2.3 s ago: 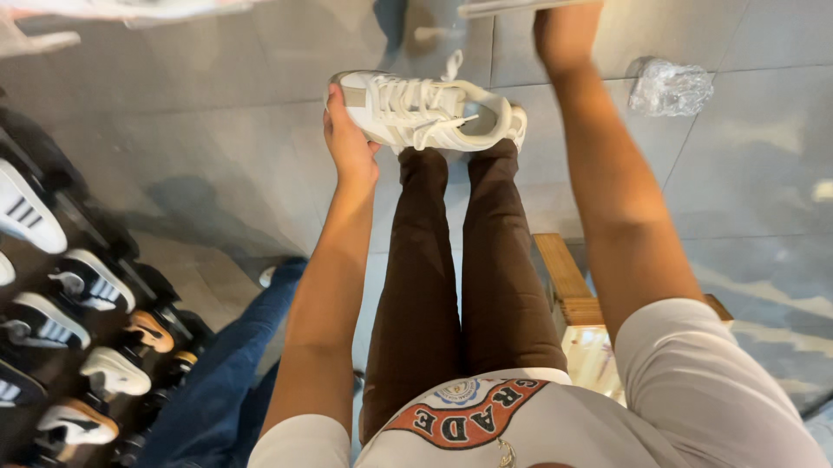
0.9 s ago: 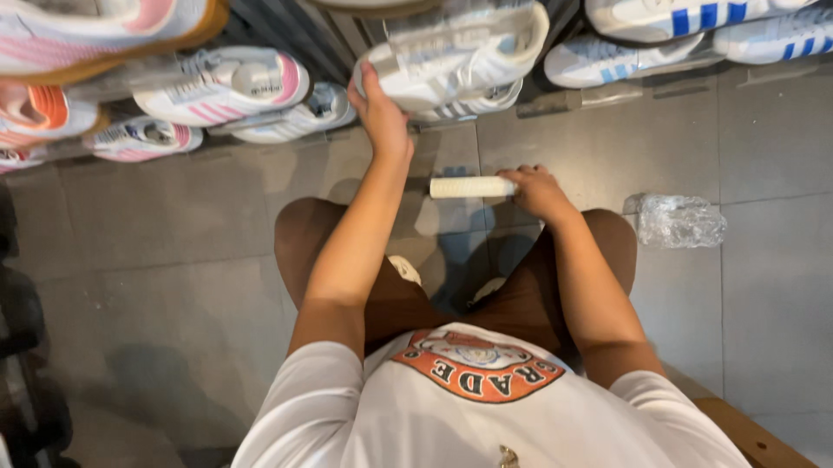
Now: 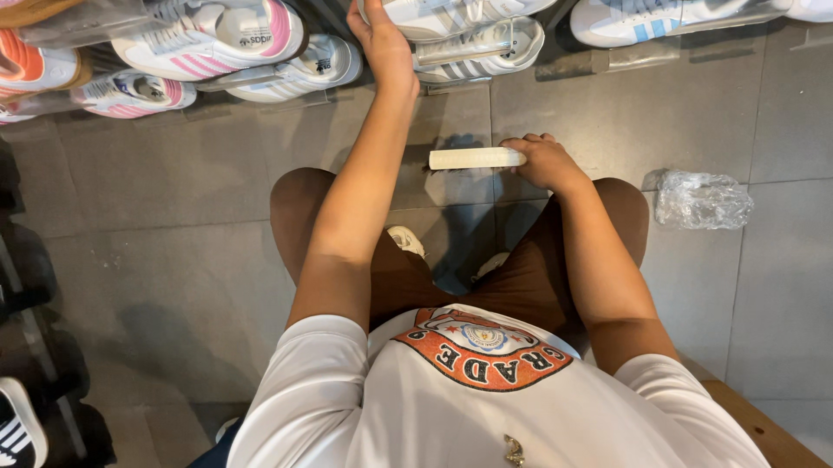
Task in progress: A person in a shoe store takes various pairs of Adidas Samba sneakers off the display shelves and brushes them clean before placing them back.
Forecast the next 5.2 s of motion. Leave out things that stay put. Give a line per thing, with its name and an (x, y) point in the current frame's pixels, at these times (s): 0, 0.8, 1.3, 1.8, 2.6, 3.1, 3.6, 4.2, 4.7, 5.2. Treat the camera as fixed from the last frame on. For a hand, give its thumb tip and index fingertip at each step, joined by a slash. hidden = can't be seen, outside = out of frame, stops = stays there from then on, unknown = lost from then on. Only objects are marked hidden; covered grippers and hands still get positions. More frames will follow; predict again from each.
white sneaker with beige toe and pale stripes: (462, 13) (436, 21) hidden hidden hidden hidden hidden hidden hidden hidden
white sneaker with grey stripes and grey sole: (475, 56) (481, 49) (423, 181) (417, 182) (400, 161) (398, 168) (329, 197) (334, 190) (331, 194) (311, 188)
hand brush with cream handle and dark bristles: (479, 159) (482, 171) (502, 121) (466, 46) (447, 108) (439, 156) (398, 195) (373, 211) (358, 192) (436, 136)
left hand: outside (419, 35)/(405, 54) (418, 163)/(398, 155) (413, 181)/(388, 173) (385, 125)/(384, 111) (404, 154)/(380, 119) (324, 236)/(293, 185) (317, 251)/(275, 213) (306, 238)/(263, 209) (270, 228)/(249, 214)
right hand: (510, 175)/(494, 155) (531, 183)/(501, 165) (541, 141)/(522, 111) (493, 64)/(460, 30) (488, 135)/(482, 103) (476, 214)/(476, 176) (459, 243)/(445, 206) (442, 268)/(416, 243) (428, 255)/(399, 229) (476, 207)/(463, 166)

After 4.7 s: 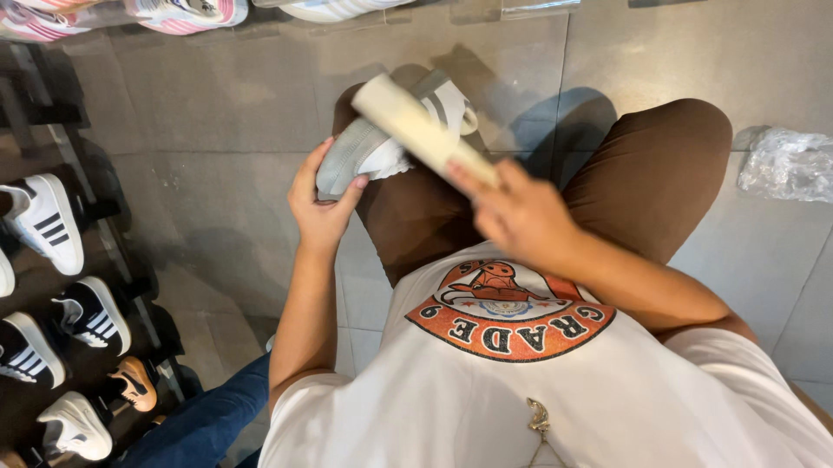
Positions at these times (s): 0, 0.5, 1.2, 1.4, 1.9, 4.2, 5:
white sneaker with grey stripes and grey sole: (394, 137) (373, 129) (384, 125) (398, 111) (384, 155) hidden hidden
hand brush with cream handle and dark bristles: (423, 137) (511, 76) (465, 96) (408, 167) (460, 98) (526, 125) (423, 177)
left hand: (366, 181)/(326, 149) (332, 168)/(311, 152) (331, 181)/(339, 174) (333, 186)/(337, 173) (313, 208)/(310, 183) outside (347, 54)/(342, 52)
right hand: (490, 208)/(463, 180) (544, 160)/(538, 114) (505, 174)/(489, 142) (470, 203)/(446, 189) (506, 145)/(505, 95) (541, 162)/(549, 131) (428, 207)/(424, 203)

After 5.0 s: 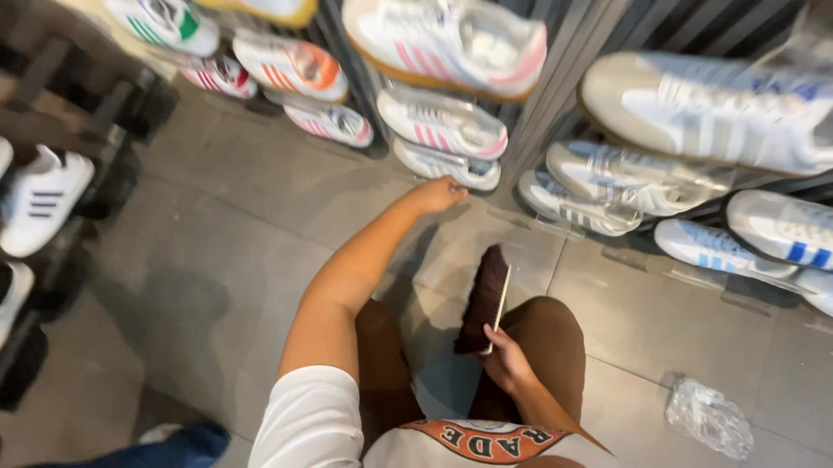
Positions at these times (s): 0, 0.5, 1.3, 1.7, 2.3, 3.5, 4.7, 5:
hand brush with cream handle and dark bristles: (485, 302) (508, 194) outside hidden hidden hidden hidden outside
left hand: (483, 201)/(466, 199) (383, 105)/(379, 132) unknown
right hand: (481, 326)/(476, 322) (506, 215)/(486, 227) outside unknown

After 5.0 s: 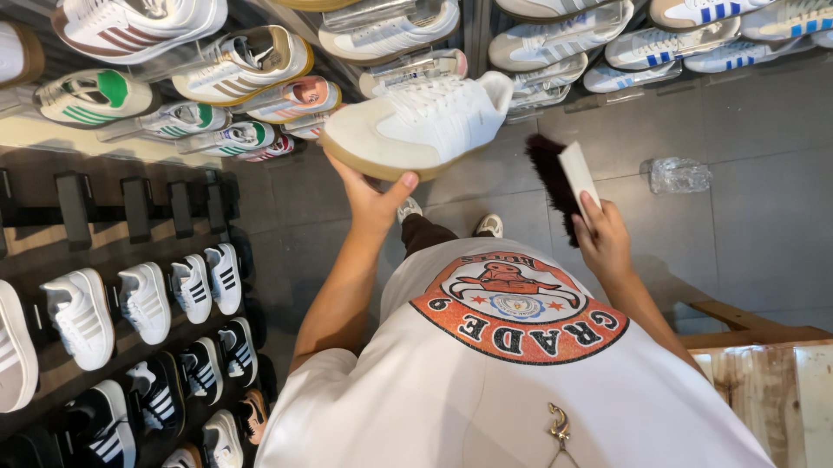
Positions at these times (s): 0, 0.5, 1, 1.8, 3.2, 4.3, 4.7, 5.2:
hand brush with cream handle and dark bristles: (568, 186) (504, 168) (508, 181) (526, 160) (483, 119) (536, 167) (576, 202) (555, 219)
white sneaker with white stripes and gum sole: (419, 126) (475, 155) (469, 118) (426, 157) (454, 167) (443, 161) (434, 169) (409, 205)
left hand: (423, 180)/(335, 130) (478, 211)/(418, 129) (449, 173)/(382, 103) (353, 140)/(370, 122) (383, 132)/(413, 102) (368, 141)/(390, 112) (376, 154)/(376, 121) (329, 218)/(342, 161)
right hand: (574, 223)/(581, 195) (537, 217)/(543, 188) (537, 228)/(547, 199) (543, 208)/(558, 167) (549, 191)/(552, 146) (578, 216)/(566, 168) (619, 237)/(590, 198) (608, 255)/(578, 213)

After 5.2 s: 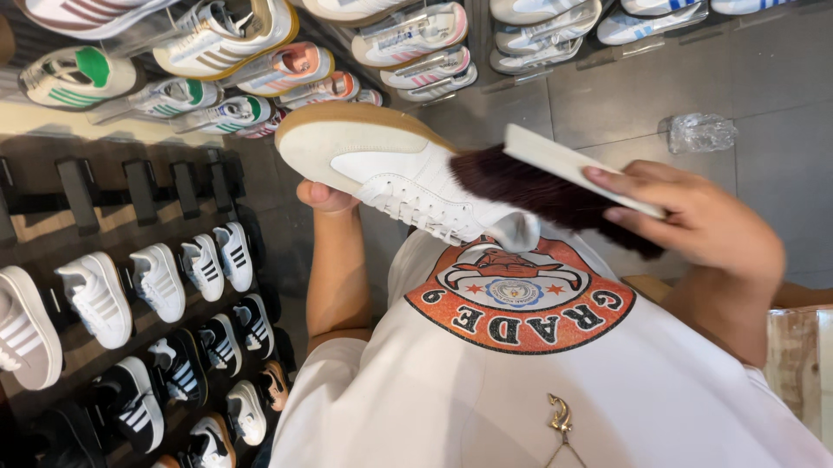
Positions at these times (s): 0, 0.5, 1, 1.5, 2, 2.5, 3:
hand brush with cream handle and dark bristles: (562, 185) (599, 122) (566, 164) (657, 126) (602, 131) (623, 93) (497, 159)
white sneaker with white stripes and gum sole: (406, 175) (411, 192) (416, 196) (423, 125) (426, 95) (433, 85) (455, 77)
left hand: (322, 193)/(332, 130) (321, 222)/(335, 142) (329, 222)/(342, 142) (329, 121)/(346, 92) (332, 121)/(361, 102) (345, 116)/(365, 102) (369, 108)/(395, 116)
right hand: (621, 221)/(588, 177) (637, 182)/(640, 131) (621, 200)/(585, 163) (682, 179)/(692, 130) (631, 180)/(636, 141) (642, 152)/(650, 108) (540, 204)/(535, 188)

